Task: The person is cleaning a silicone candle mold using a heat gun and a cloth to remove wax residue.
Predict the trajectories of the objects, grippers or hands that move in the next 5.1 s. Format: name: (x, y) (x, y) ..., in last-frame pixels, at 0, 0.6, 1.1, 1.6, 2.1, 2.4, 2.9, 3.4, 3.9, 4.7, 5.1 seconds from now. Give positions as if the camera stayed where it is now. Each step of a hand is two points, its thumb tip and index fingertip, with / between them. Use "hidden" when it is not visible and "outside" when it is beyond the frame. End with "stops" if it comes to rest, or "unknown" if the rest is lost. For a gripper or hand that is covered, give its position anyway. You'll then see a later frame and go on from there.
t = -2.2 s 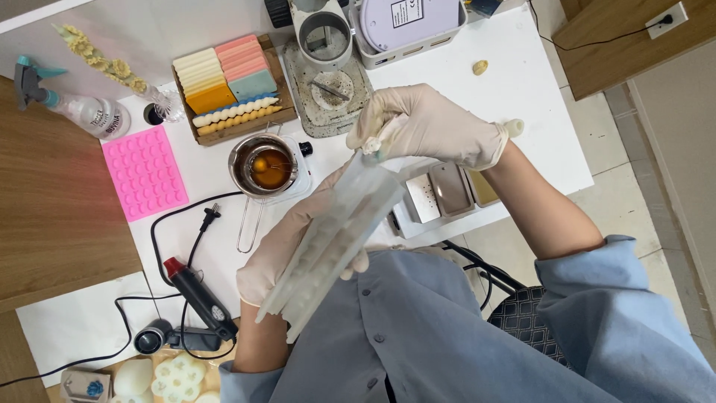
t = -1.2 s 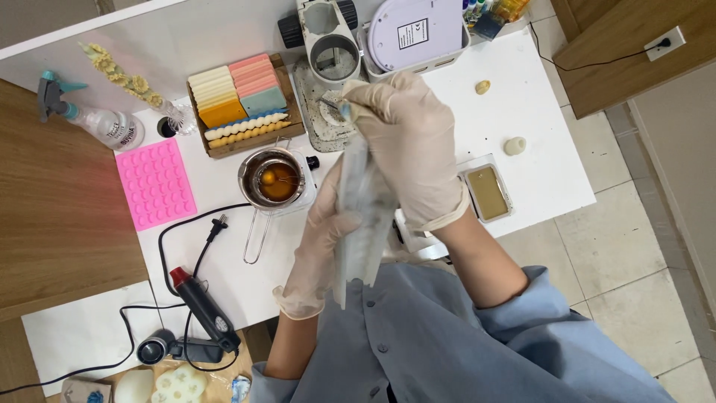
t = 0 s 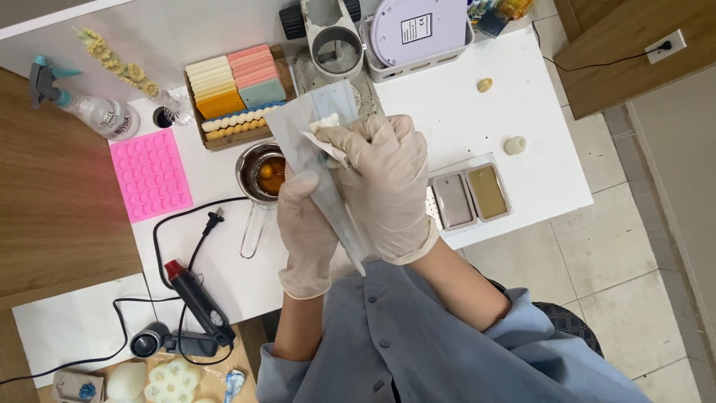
long translucent silicone candle mold: (327, 170) (343, 187) (332, 192) (318, 184) (315, 186) (300, 167) (283, 157) (296, 154) (252, 134) (258, 142) (261, 141)
crumpled white wiping cloth: (327, 137) (369, 42) (330, 141) (370, 246) (426, 209) (418, 218) (384, 207) (387, 222) (410, 218) (367, 213) (380, 221)
left hand: (310, 177)/(323, 127) (329, 200)/(323, 140) (302, 179)/(321, 167) (282, 178)/(301, 145) (251, 151)/(313, 118) (248, 143)/(296, 103) (261, 150)/(277, 99) (302, 151)/(319, 123) (267, 142)/(295, 107) (279, 151)/(292, 112) (274, 146)/(284, 107)
right hand: (334, 163)/(324, 129) (361, 68)/(352, 36) (340, 174)/(324, 137) (386, 251)/(370, 235) (429, 216)/(420, 198) (419, 205)/(411, 201) (369, 204)/(367, 206) (378, 214)/(367, 205) (401, 202)/(382, 189) (353, 205)/(347, 209) (366, 214)/(357, 220)

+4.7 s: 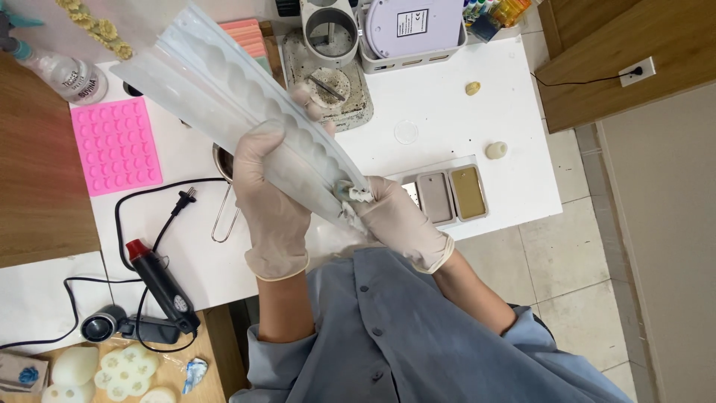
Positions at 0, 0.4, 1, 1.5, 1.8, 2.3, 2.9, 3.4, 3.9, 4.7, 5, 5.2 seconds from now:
long translucent silicone candle mold: (248, 118) (252, 117) (250, 111) (239, 117) (253, 117) (251, 118) (248, 117) (262, 129) (263, 123) (265, 116) (284, 119) (271, 115)
crumpled white wiping cloth: (356, 204) (369, 213) (376, 182) (383, 168) (372, 171) (367, 167) (360, 176) (374, 199) (374, 191) (369, 206) (368, 187) (376, 190)
left hand: (272, 128)/(288, 89) (266, 123)/(278, 83) (279, 126)/(281, 79) (263, 125)/(257, 78) (278, 127)/(272, 83) (278, 129)/(277, 87) (277, 135)/(279, 90) (267, 141)/(291, 93) (251, 127)/(295, 81) (265, 138)/(309, 77) (291, 153)/(337, 85) (269, 144)/(317, 77)
right hand: (343, 194)/(335, 198) (355, 204)/(345, 210) (389, 155)/(366, 137) (381, 156)/(372, 145) (367, 159)/(368, 129) (369, 152)/(367, 149) (349, 168)/(348, 167) (370, 206)/(368, 195) (372, 197)/(372, 184) (352, 201)/(352, 176) (359, 181)/(361, 161) (370, 194)/(368, 173)

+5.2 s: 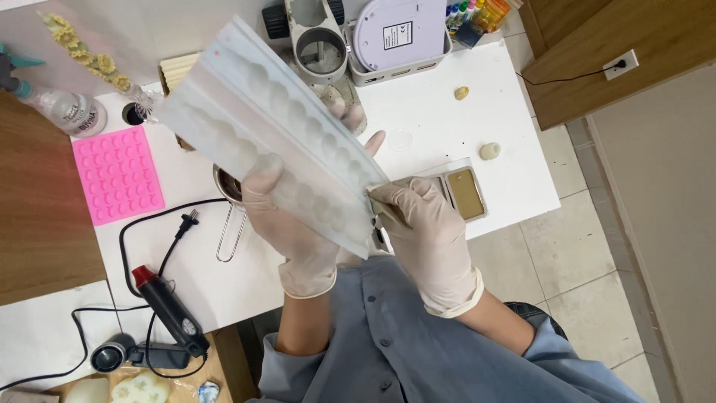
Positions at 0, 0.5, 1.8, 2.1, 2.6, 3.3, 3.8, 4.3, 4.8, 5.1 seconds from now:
long translucent silicone candle mold: (280, 140) (288, 139) (339, 188) (352, 193) (329, 206) (324, 196) (338, 201) (334, 219) (326, 235) (310, 214)
crumpled white wiping cloth: (383, 204) (369, 181) (360, 151) (358, 108) (431, 70) (404, 131) (380, 151) (378, 163) (432, 113) (411, 130)
left hand: (280, 168)/(321, 100) (295, 162)/(322, 95) (358, 214)/(362, 180) (356, 220)/(360, 164) (335, 206)/(361, 169) (334, 201)/(343, 167) (346, 212)/(345, 162) (339, 217)/(352, 186) (330, 234)/(347, 191) (307, 218)/(333, 171)
right hand: (377, 208)/(374, 188) (379, 182)/(386, 152) (346, 140)/(358, 107) (360, 115)/(371, 109) (434, 27)/(408, 52) (386, 144)/(395, 113) (365, 151)/(365, 113) (373, 166)/(376, 144) (419, 115)/(424, 125) (407, 129)/(404, 121)

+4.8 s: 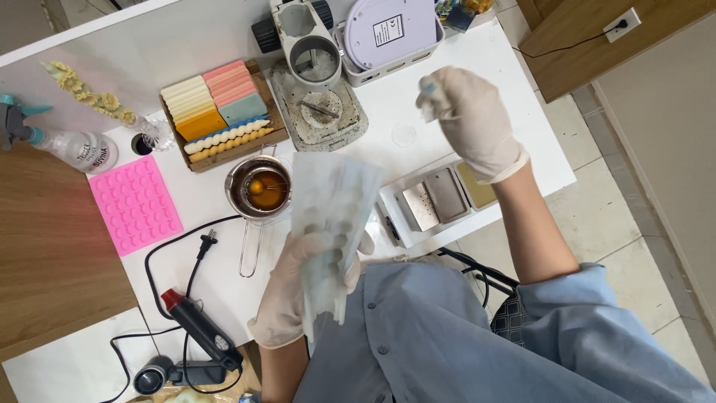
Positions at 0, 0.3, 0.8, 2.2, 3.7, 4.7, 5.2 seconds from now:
long translucent silicone candle mold: (331, 233) (314, 214) (327, 218) (294, 192) (349, 214) (232, 267) (388, 236)
crumpled white wiping cloth: (430, 103) (411, 120) (387, 143) (340, 190) (343, 192) (364, 236) (259, 273)
left hand: (334, 232)/(349, 188) (310, 218)/(333, 169) (333, 228)/(348, 200) (279, 196)/(305, 153) (296, 185)/(340, 165) (193, 246)/(228, 207) (341, 201)/(392, 168)
right hand: (416, 105)/(422, 115) (403, 121)/(400, 113) (357, 159)/(362, 131) (346, 204)/(339, 196) (331, 202)/(328, 189) (358, 229)/(354, 222) outside

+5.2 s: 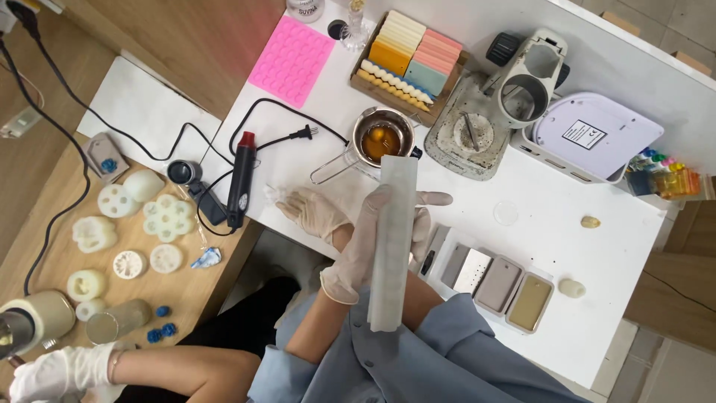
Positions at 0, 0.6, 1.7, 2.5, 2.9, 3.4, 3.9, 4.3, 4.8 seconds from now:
long translucent silicone candle mold: (393, 242) (427, 189) (572, 215) (566, 217) (562, 217) (548, 241) (522, 237) (476, 213) (478, 213)
crumpled white wiping cloth: (275, 195) (329, 190) stops
left hand: (386, 184)/(440, 200) (427, 175)/(436, 149) (607, 223)/(620, 113) (551, 222)/(558, 200) (553, 222)/(557, 201) (543, 244)/(551, 213) (522, 243)/(528, 218) (492, 159)/(482, 156) (505, 182)/(497, 180)
right hand: (74, 387)/(37, 387) (392, 230)/(380, 230) (661, 219)/(652, 183) (562, 222)/(582, 210) (568, 217)/(576, 206) (566, 231)/(568, 221) (519, 222)/(547, 225) (485, 199)/(491, 188) (540, 178)/(517, 181)

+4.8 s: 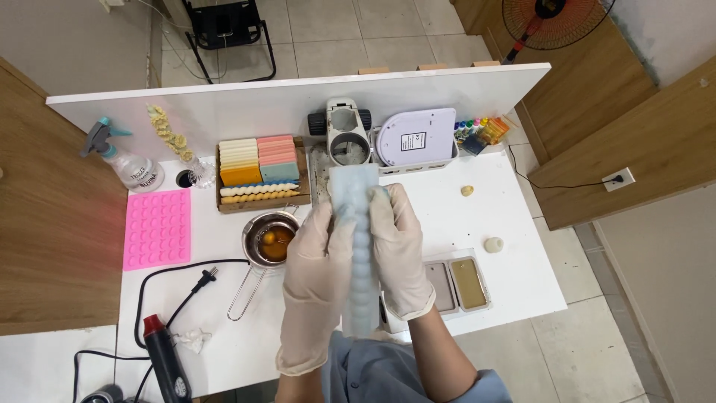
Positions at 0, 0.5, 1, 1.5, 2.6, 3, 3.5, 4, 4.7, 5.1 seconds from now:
long translucent silicone candle mold: (357, 249) (358, 245) (343, 239) (323, 233) (353, 249) (371, 265) (351, 249) (333, 250) (301, 236) (321, 235)
left hand: (353, 217)/(351, 216) (350, 209)/(344, 206) (327, 192)/(323, 214) (304, 190)/(305, 203) (349, 206)/(347, 201) (384, 224)/(367, 215) (340, 197)/(319, 183) (312, 189)/(308, 191) (264, 187)/(270, 185) (272, 202)/(303, 203)
right hand: (380, 195)/(370, 205) (380, 183)/(365, 189) (351, 201)/(349, 185) (341, 234)/(329, 209) (366, 203)/(360, 213) (386, 187)/(378, 204) (358, 216)/(352, 209) (355, 262)/(340, 232) (338, 292)/(348, 278) (326, 262)/(346, 241)

